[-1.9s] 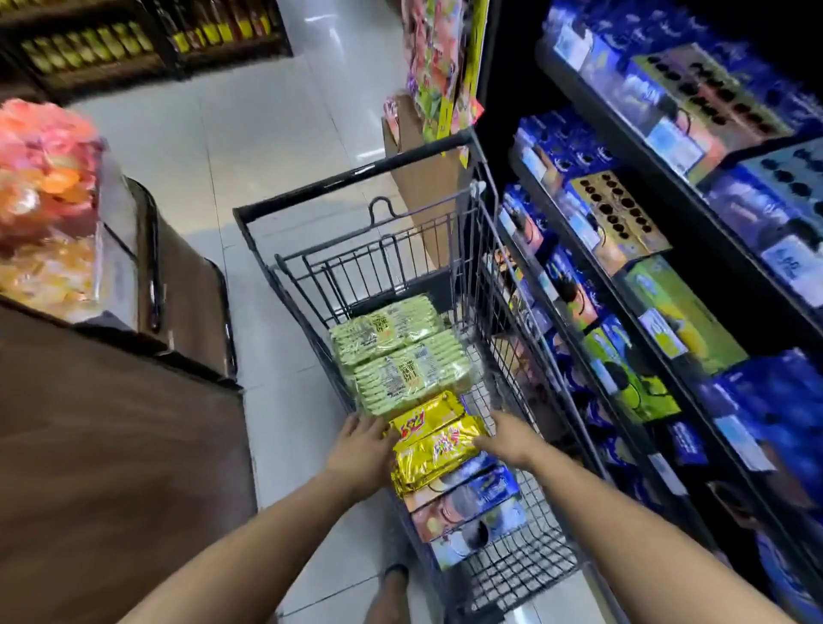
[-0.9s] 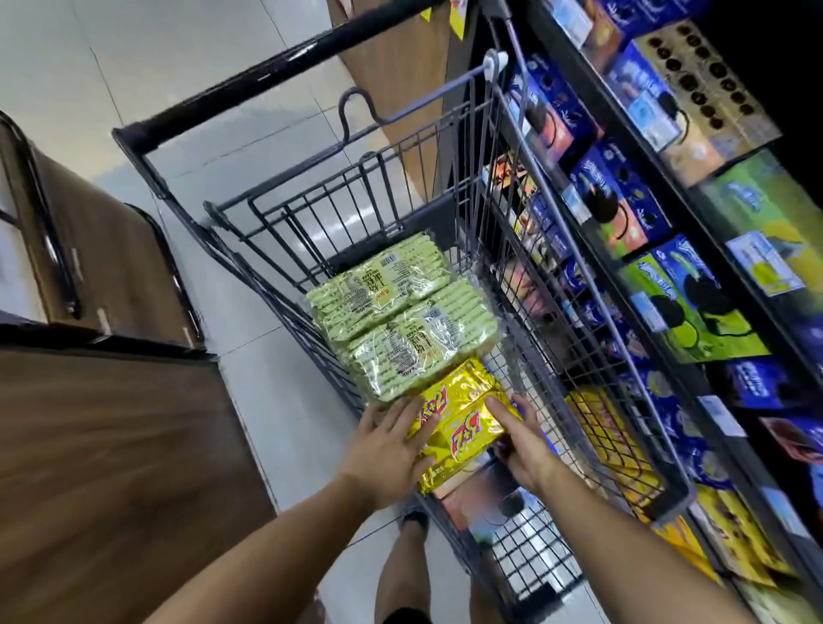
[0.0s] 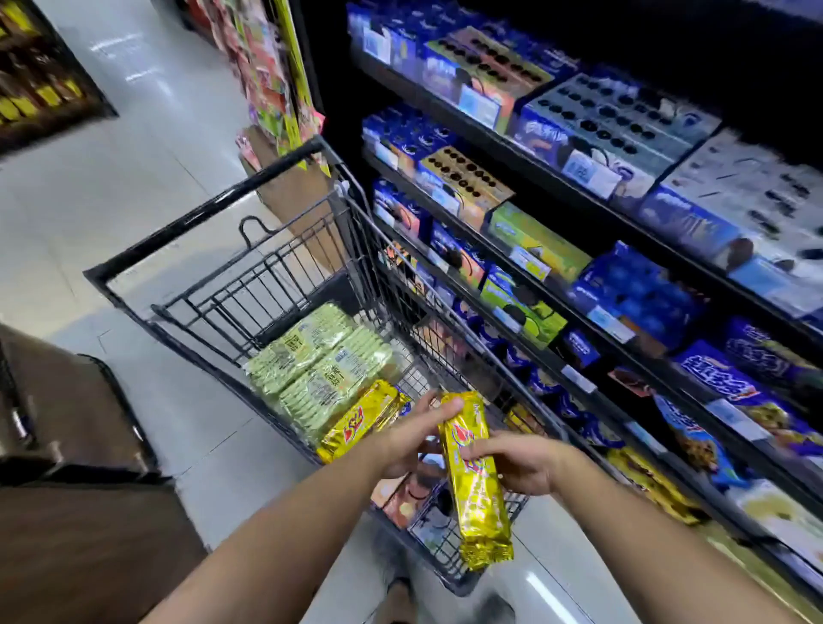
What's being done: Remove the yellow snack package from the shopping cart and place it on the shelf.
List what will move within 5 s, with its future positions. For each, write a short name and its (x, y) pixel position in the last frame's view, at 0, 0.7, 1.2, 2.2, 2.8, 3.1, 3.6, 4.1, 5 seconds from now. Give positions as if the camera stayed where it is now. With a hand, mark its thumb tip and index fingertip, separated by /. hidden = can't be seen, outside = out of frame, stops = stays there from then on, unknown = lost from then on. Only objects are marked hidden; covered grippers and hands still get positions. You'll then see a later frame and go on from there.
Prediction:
yellow 3+2 snack package: (473, 479) (762, 589) outside hidden hidden hidden hidden hidden hidden
left hand: (466, 406)/(445, 396) (693, 486)/(644, 475) outside unknown
right hand: (456, 466)/(451, 450) outside/(740, 598) outside unknown

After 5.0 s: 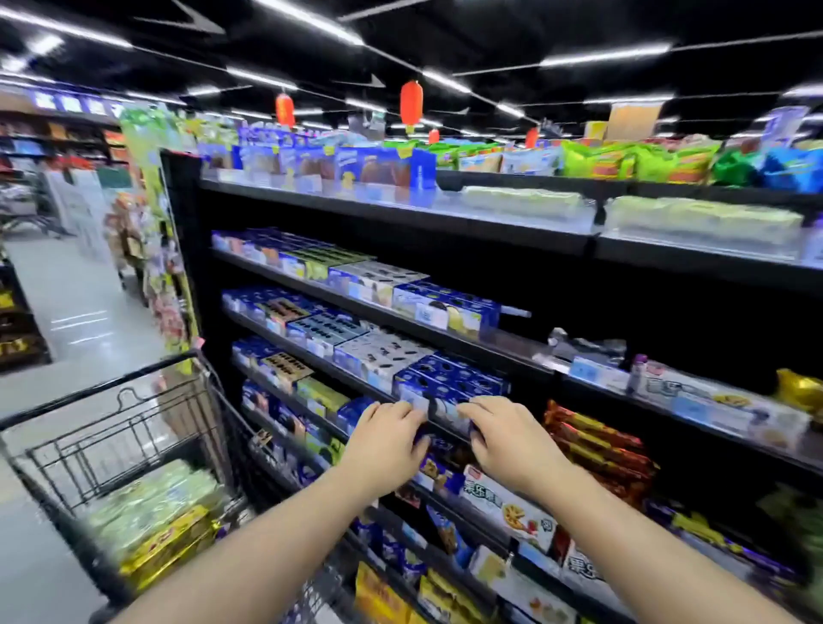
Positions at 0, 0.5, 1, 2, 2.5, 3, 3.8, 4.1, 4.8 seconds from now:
yellow 3+2 snack package: (167, 543) (167, 543) (167, 543) (173, 544) (178, 528) (239, 458) (504, 560) outside outside
left hand: (427, 437)/(424, 419) (209, 440)/(205, 431) (128, 487)/(128, 481) (140, 570)/(140, 553) (145, 544)/(146, 536) (214, 448)/(219, 469) (480, 531)/(478, 551) (695, 578)/(670, 591) outside
right hand: (475, 432)/(458, 406) (262, 426)/(249, 413) (184, 471)/(180, 459) (172, 520)/(204, 518) (177, 517)/(198, 523) (248, 455)/(267, 447) (534, 544)/(571, 589) outside outside

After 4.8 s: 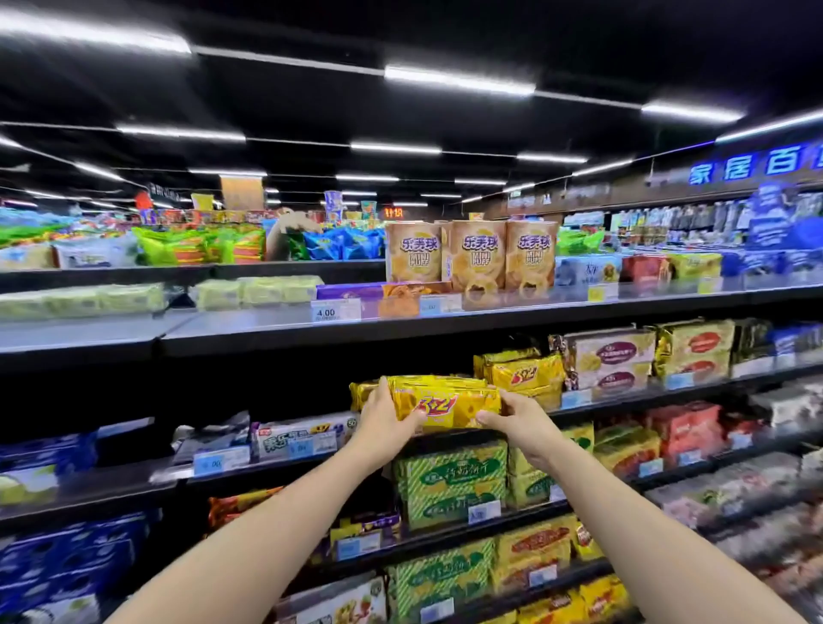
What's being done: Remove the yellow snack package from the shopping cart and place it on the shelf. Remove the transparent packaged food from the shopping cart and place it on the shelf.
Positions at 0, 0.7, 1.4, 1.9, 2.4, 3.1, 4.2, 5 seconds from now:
yellow 3+2 snack package: (441, 403) (436, 385) stops
left hand: (423, 409)/(387, 382) (419, 394)/(398, 386) (425, 412)/(401, 405) (380, 554)/(378, 545) outside unknown
right hand: (476, 417)/(476, 398) (471, 385)/(472, 377) (457, 423)/(463, 420) (416, 540)/(416, 529) outside unknown

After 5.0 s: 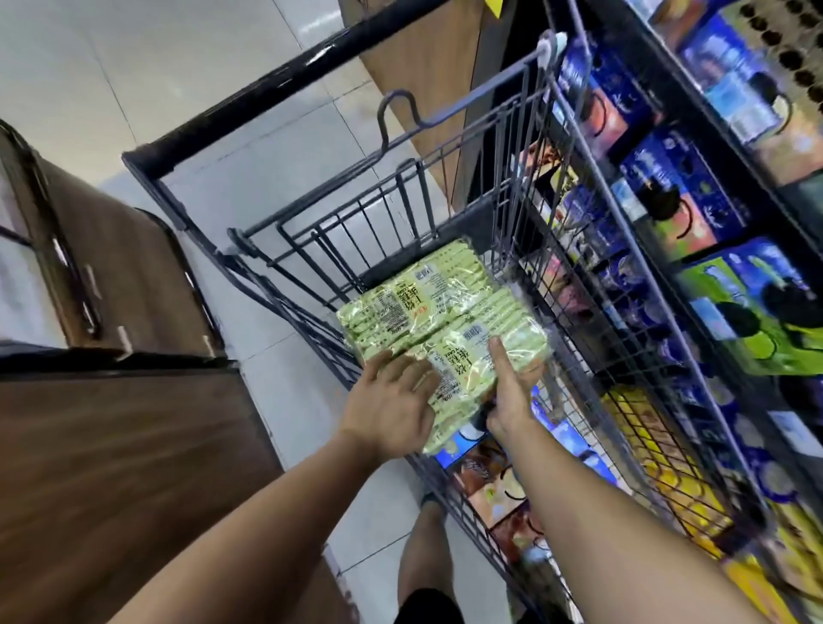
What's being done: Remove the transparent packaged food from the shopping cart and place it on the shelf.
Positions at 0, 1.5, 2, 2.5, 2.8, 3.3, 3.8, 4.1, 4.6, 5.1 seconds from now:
transparent pack of pale green dry cakes: (471, 363) outside hidden hidden hidden hidden hidden hidden hidden hidden
left hand: (427, 407)/(431, 379) outside unknown
right hand: (493, 333)/(528, 354) outside unknown

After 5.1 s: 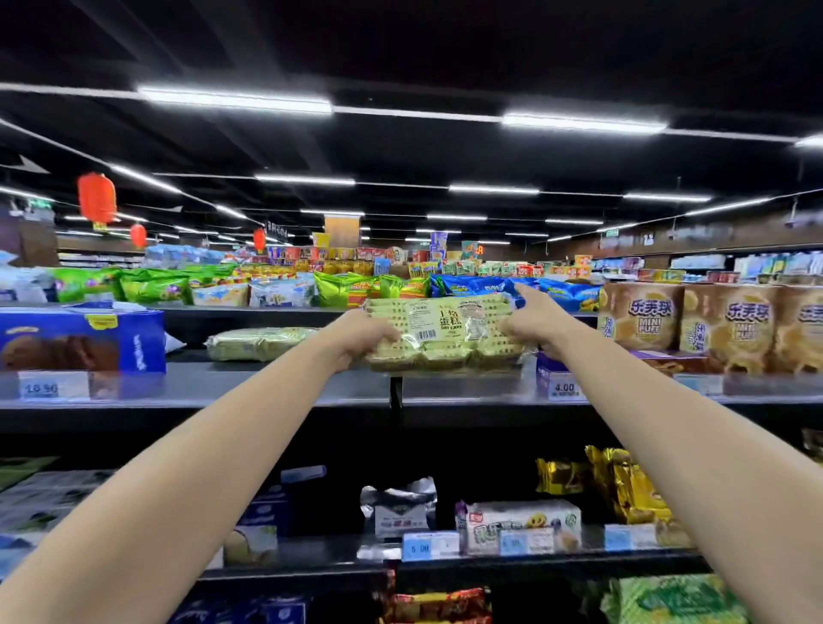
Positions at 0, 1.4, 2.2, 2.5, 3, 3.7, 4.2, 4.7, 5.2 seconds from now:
transparent pack of pale green dry cakes: (441, 329) (469, 352) stops
left hand: (396, 338)/(385, 338) outside/(128, 596) unknown
right hand: (511, 329)/(518, 284) (259, 563)/(258, 512) unknown

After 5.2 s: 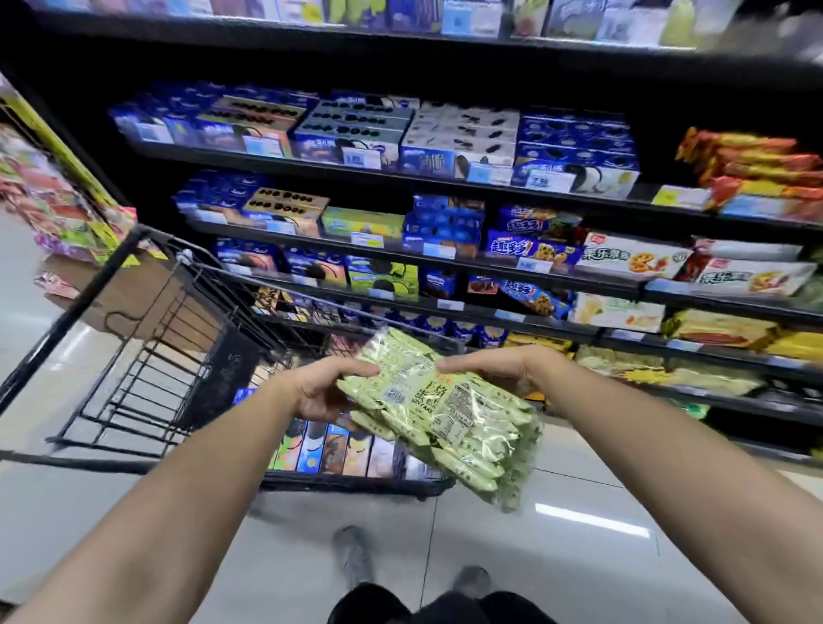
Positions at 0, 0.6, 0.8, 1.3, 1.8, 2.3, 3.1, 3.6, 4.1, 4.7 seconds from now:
transparent pack of pale green dry cakes: (440, 412) (470, 378) (480, 350) (593, 161) outside outside outside outside outside outside
left hand: (382, 385)/(381, 390) (413, 368)/(411, 371) (425, 338)/(426, 342) (547, 146)/(517, 135) outside outside outside outside outside (472, 59)/(453, 27)
right hand: (437, 371)/(443, 393) (574, 364)/(539, 376) (570, 330)/(539, 350) (712, 142)/(698, 166) unknown

